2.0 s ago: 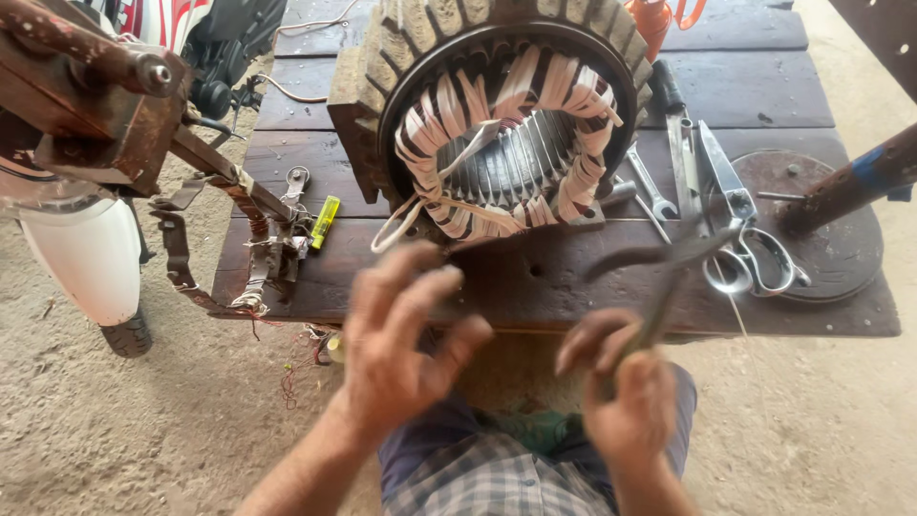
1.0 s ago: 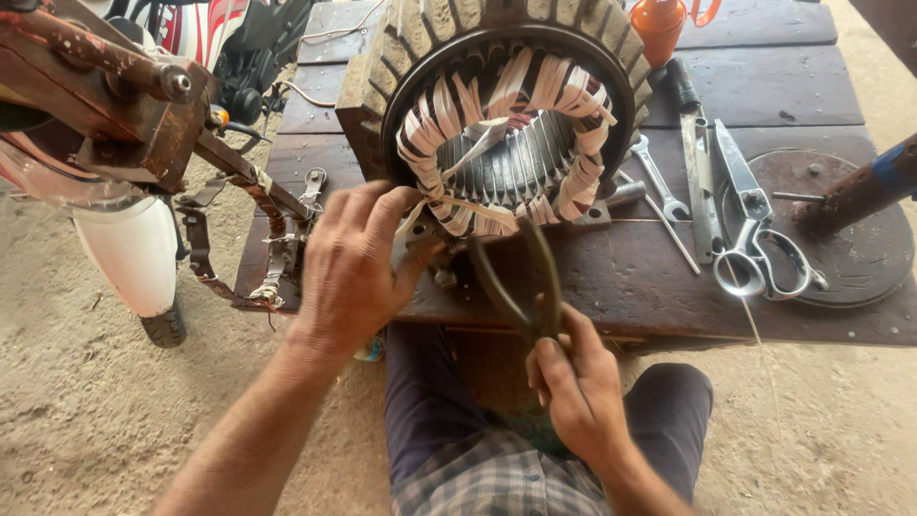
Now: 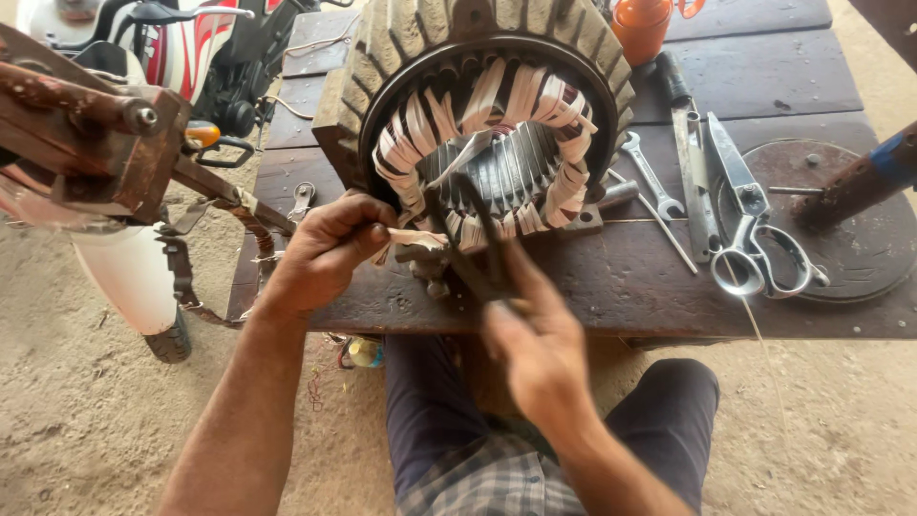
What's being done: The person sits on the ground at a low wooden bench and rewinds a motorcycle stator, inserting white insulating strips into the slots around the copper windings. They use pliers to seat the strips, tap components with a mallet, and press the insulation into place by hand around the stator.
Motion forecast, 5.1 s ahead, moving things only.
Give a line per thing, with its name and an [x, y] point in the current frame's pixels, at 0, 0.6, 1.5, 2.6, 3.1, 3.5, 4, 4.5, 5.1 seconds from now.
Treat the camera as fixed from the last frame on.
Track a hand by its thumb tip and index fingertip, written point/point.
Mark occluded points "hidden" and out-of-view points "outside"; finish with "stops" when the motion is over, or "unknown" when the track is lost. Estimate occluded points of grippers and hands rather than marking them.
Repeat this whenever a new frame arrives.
dark-handled pliers: [484, 258] [493, 259] [465, 256] [428, 303] [398, 293] [448, 330] [591, 273] [543, 229] [543, 229]
white binding tape strip: [408, 236] [383, 249] [377, 257] [318, 292] [327, 295] [327, 303] [348, 337] [343, 317] [295, 236]
left hand: [385, 231]/[392, 226] [366, 242]/[373, 239] [356, 254]/[364, 253] [299, 302]/[295, 296] [314, 314]/[317, 310] [311, 327]/[310, 321] [335, 353]/[326, 341] [317, 346]/[305, 318] [305, 252]/[285, 269]
right hand: [516, 308]/[547, 233] [513, 297]/[543, 243] [492, 299]/[493, 259] [421, 353]/[430, 328] [412, 332]/[419, 309] [441, 368]/[450, 358] [589, 299]/[615, 279] [329, 316]/[322, 303] [351, 223]/[372, 248]

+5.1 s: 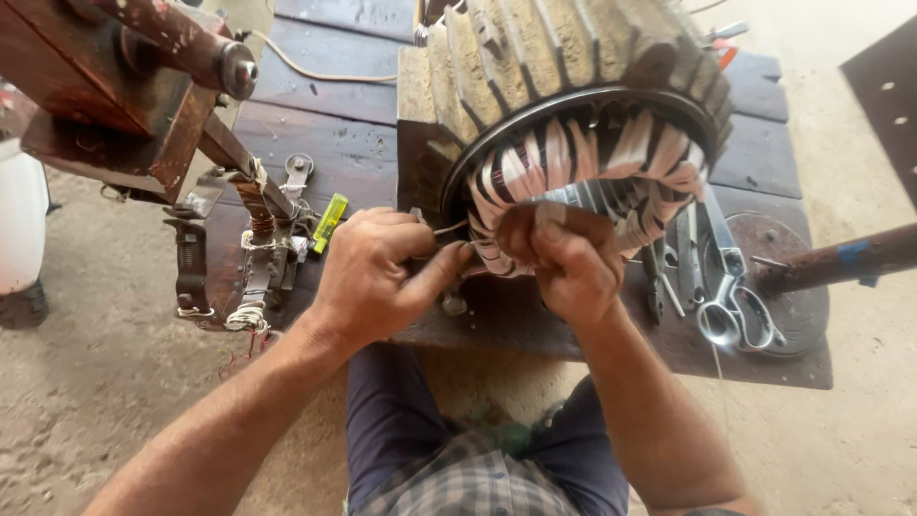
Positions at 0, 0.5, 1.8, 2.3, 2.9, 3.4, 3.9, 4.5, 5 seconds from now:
white binding tape strip: [453, 232] [453, 208] [466, 234] [487, 241] [491, 232] [498, 216] [456, 211] [427, 222] [407, 223]
left hand: [469, 254]/[427, 265] [443, 211]/[432, 226] [488, 248]/[476, 241] [483, 253]/[483, 244] [468, 249]/[465, 216] [451, 198]/[428, 196] [444, 179]/[422, 182] [408, 198]/[394, 203] [390, 203]/[382, 214]
right hand: [550, 238]/[555, 266] [560, 200]/[566, 230] [475, 229]/[474, 213] [516, 226]/[509, 215] [540, 233]/[540, 237] [592, 207]/[577, 210] [576, 184]/[566, 205] [660, 420]/[657, 420] [709, 425]/[705, 430]

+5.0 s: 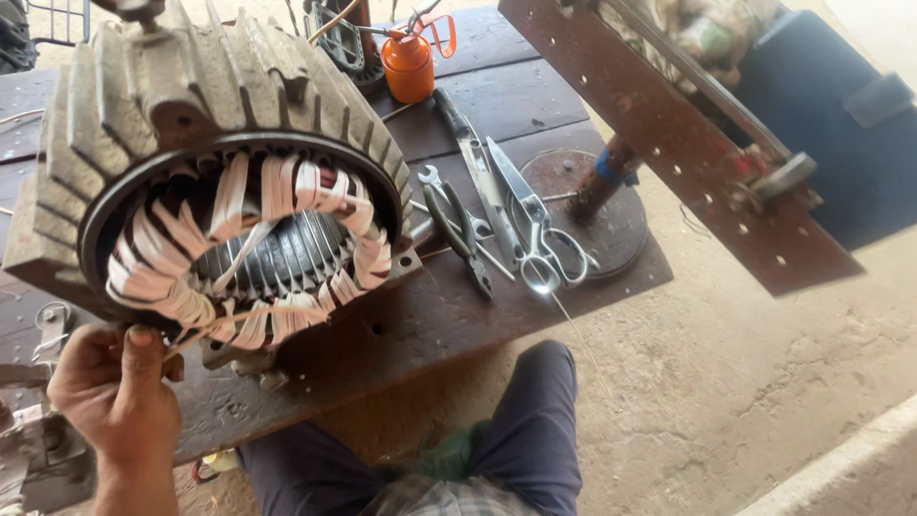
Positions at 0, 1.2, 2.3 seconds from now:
stool covered with teal cloth: [441, 459] outside outside
left hand: [141, 334]/[149, 346] [198, 358]/[185, 357] outside/[389, 510]
right hand: [625, 362]/[627, 368] [571, 352]/[576, 334] outside

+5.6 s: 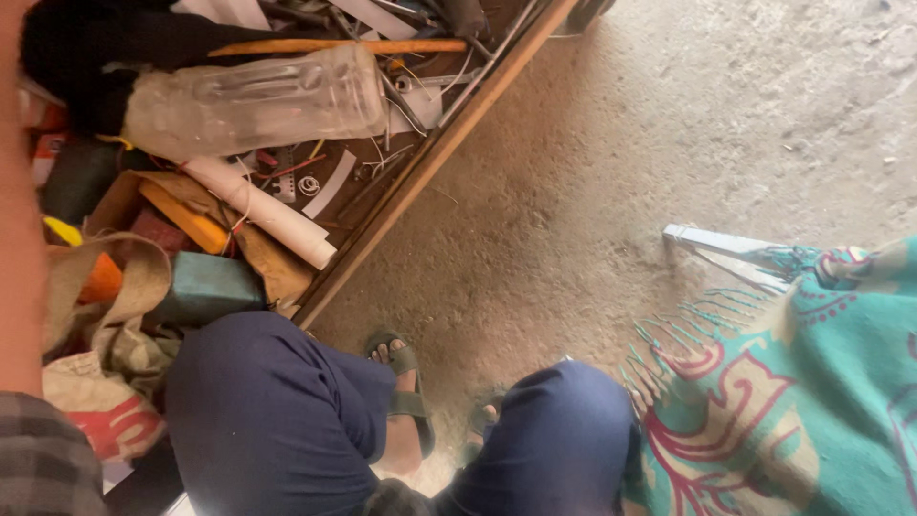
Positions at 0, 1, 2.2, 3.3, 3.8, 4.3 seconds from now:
stool covered with teal cloth: hidden [860, 457] hidden outside hidden hidden

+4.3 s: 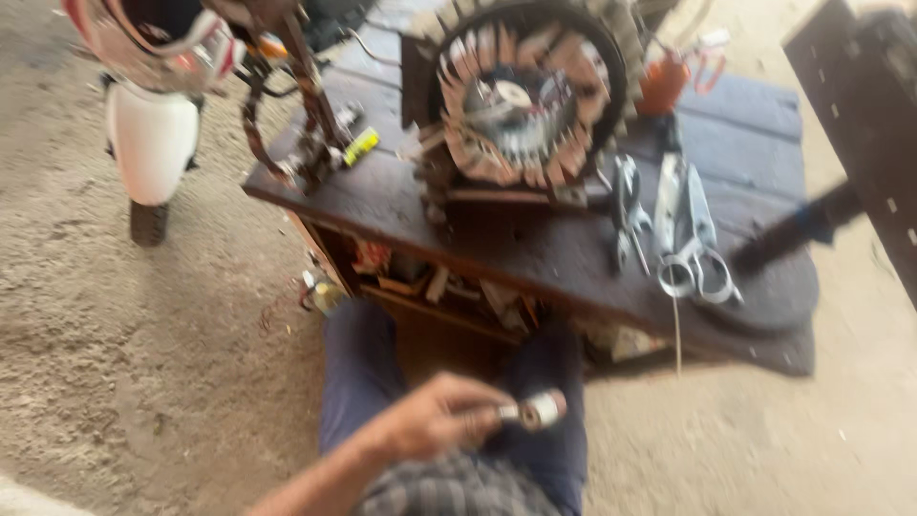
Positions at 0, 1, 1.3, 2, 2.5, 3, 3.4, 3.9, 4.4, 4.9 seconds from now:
small red-faced mallet: [513, 411] [453, 313] [521, 270] [531, 136] [581, 141] [505, 132] [549, 129] [526, 117] [496, 150] [554, 240]
white binding tape strip: [421, 145] [421, 145] [421, 145] [459, 141] [421, 160] [412, 160] [407, 166] [410, 166] [418, 161] [423, 158]
left hand: [489, 415]/[511, 410] [445, 325]/[448, 310] [431, 194]/[420, 151] [454, 153]/[454, 150] [413, 146]/[423, 154] [403, 141]/[413, 149] [402, 143]/[414, 155] [404, 142]/[412, 155] [407, 142]/[419, 149] [423, 121]/[414, 115]

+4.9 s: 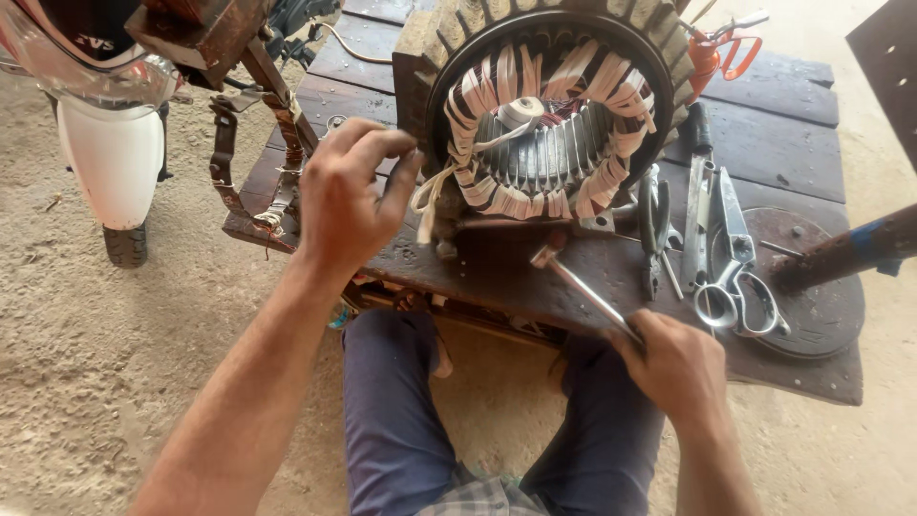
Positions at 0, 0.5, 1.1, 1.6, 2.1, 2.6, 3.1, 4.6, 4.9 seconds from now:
small red-faced mallet: [590, 297] [636, 320] [636, 320] [636, 320] [636, 320] [636, 320] [604, 286] [631, 238] [574, 217]
white binding tape strip: [428, 196] [436, 211] [453, 181] [429, 192] [450, 173] [438, 167] [441, 164] [437, 159] [433, 164]
left hand: [426, 156]/[414, 147] [446, 150]/[438, 147] [456, 164]/[448, 159] [411, 168]/[393, 156] [449, 179]/[449, 184] [438, 185]/[404, 203] [417, 155]/[402, 174] [421, 141]/[388, 160] [403, 146]/[381, 161]
right hand: [607, 331]/[634, 334] [534, 301]/[551, 287] [519, 239]/[522, 224] [486, 170]/[489, 159] [471, 184]/[485, 153] [464, 186]/[484, 164] [616, 297]/[630, 295] [583, 292]/[535, 295] [550, 266]/[507, 296]

